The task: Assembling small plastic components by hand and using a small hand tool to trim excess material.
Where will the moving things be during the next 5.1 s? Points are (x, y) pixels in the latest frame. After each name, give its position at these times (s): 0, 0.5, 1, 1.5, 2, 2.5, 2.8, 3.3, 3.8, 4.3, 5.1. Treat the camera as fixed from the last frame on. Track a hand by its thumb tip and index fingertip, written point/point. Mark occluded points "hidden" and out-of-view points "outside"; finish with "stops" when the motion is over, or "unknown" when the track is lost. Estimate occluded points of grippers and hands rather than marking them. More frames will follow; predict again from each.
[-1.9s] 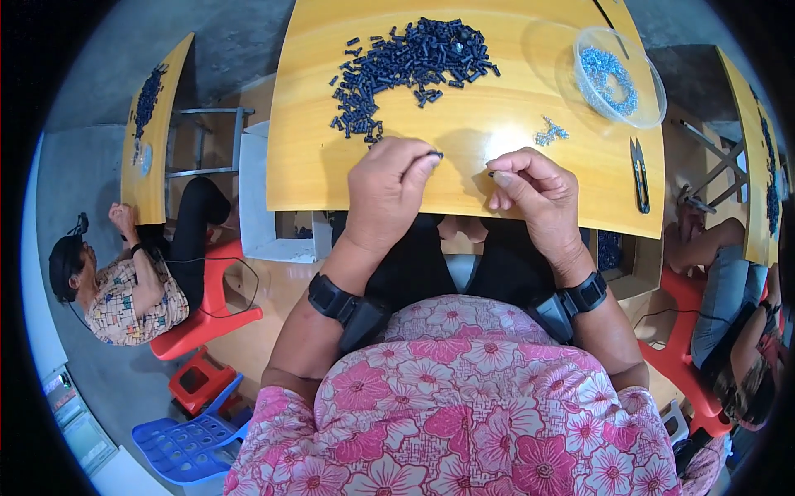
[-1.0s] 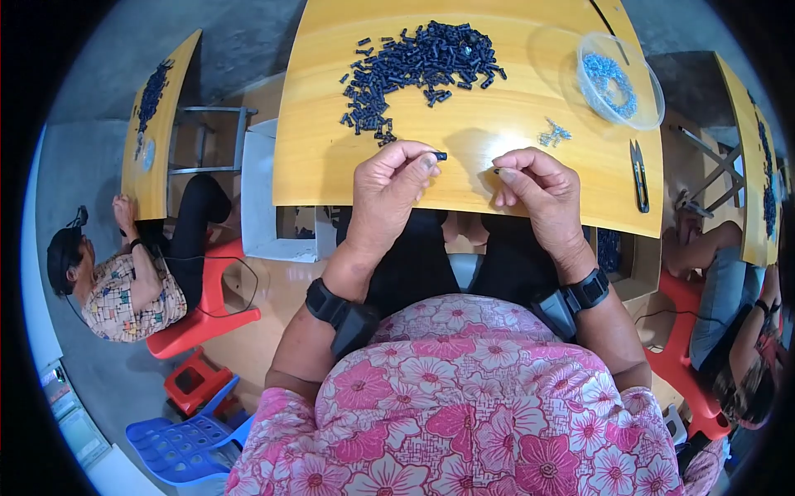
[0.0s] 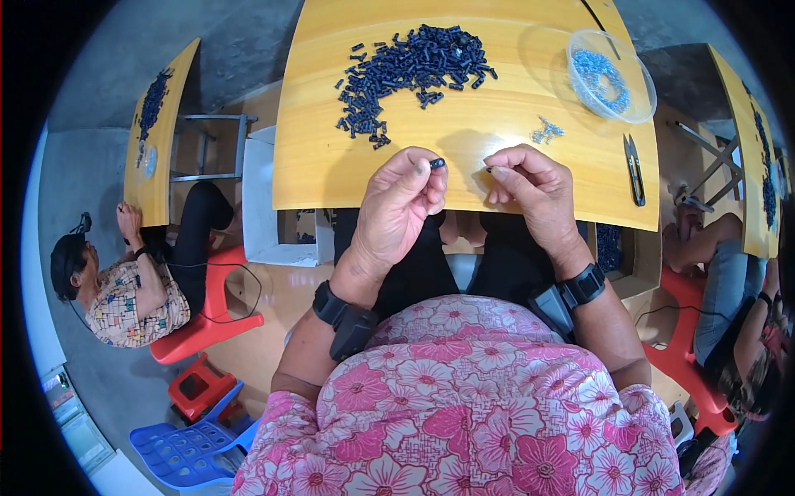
left hand: (417, 158)/(435, 168) (430, 159)/(431, 150) (427, 162)/(429, 152) (420, 166)/(422, 158) (419, 166)/(422, 157) (420, 168)/(423, 159) (421, 165)/(420, 156) (420, 172)/(422, 161) (424, 170)/(422, 164) (433, 174)/(435, 167) (433, 181)/(430, 173)

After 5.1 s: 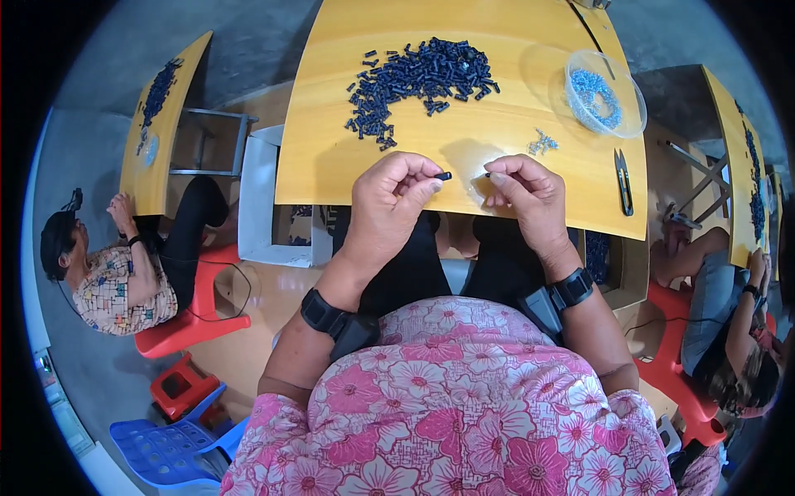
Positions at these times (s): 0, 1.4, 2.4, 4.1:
small black plastic tube: (442, 176) (401, 223) (426, 280) (430, 264)
small black plastic tube: (487, 175) (414, 158) stops
black thread snips: (624, 182) (619, 169) (522, 323) (483, 304)
left hand: (434, 182)/(433, 174) (399, 232)/(400, 226) (421, 291)/(417, 273) (423, 266)/(421, 258)
right hand: (497, 178)/(489, 172) (596, 176)/(600, 165) (537, 313)/(537, 303) (508, 295)/(510, 294)

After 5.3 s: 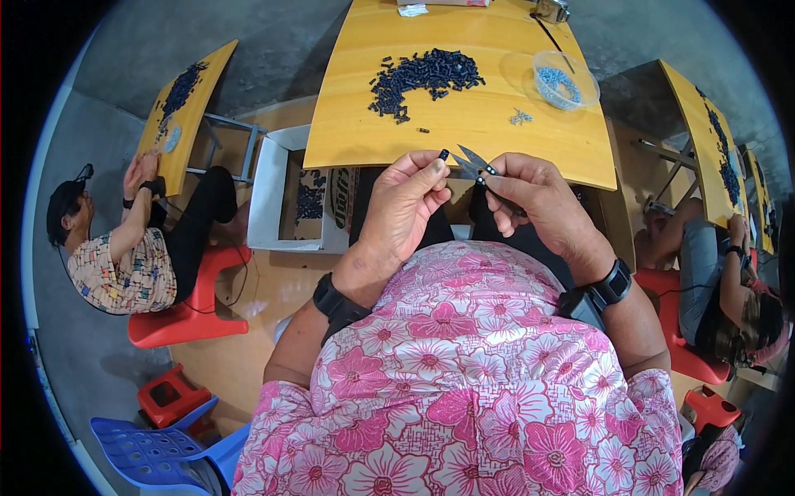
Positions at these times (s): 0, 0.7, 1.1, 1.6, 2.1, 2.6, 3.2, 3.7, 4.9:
small black plastic tube: (443, 155) (443, 151) (444, 153) (444, 135) (441, 124) (443, 122) (451, 132) (449, 128) (443, 130)
black thread snips: (483, 171) (480, 172) (477, 171) (469, 156) (465, 143) (509, 134) (514, 137) (512, 138) (470, 136)
left hand: (435, 164)/(439, 156) (437, 160)/(439, 152) (437, 162)/(440, 156) (436, 142)/(443, 143) (439, 132)/(442, 132) (438, 126)/(437, 123) (446, 136)/(444, 130) (443, 133)/(440, 128) (439, 133)/(436, 129)
right hand: (491, 177)/(493, 189) (488, 178)/(484, 190) (483, 177)/(480, 190) (476, 156)/(470, 167) (471, 143)/(468, 151) (511, 142)/(509, 144) (517, 144)/(515, 145) (517, 146)/(514, 146) (476, 137)/(481, 142)

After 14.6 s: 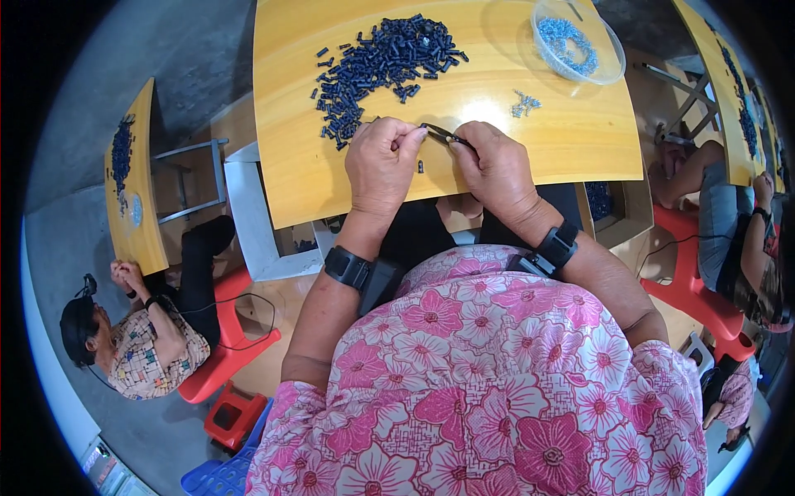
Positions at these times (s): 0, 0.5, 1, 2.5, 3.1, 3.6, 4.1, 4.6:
small black plastic tube: (422, 126) (421, 125) (414, 124) (431, 135) (434, 134) (431, 133) (427, 129) (405, 132)
black thread snips: (451, 140) (451, 138) (448, 137) (588, 121) stops
left hand: (420, 132)/(408, 135) (418, 134)/(409, 131) (410, 131)/(405, 131) (424, 142)/(416, 139) (428, 140)/(420, 138) (427, 140)/(418, 138) (421, 138)/(413, 135) (402, 140)/(400, 135)
right hand: (456, 145)/(464, 142) (459, 144)/(462, 140) (457, 146)/(461, 144) (470, 136)/(456, 116) (447, 142)/(439, 126) (452, 136)/(447, 122) (465, 118)/(458, 112) (475, 125)/(463, 114)

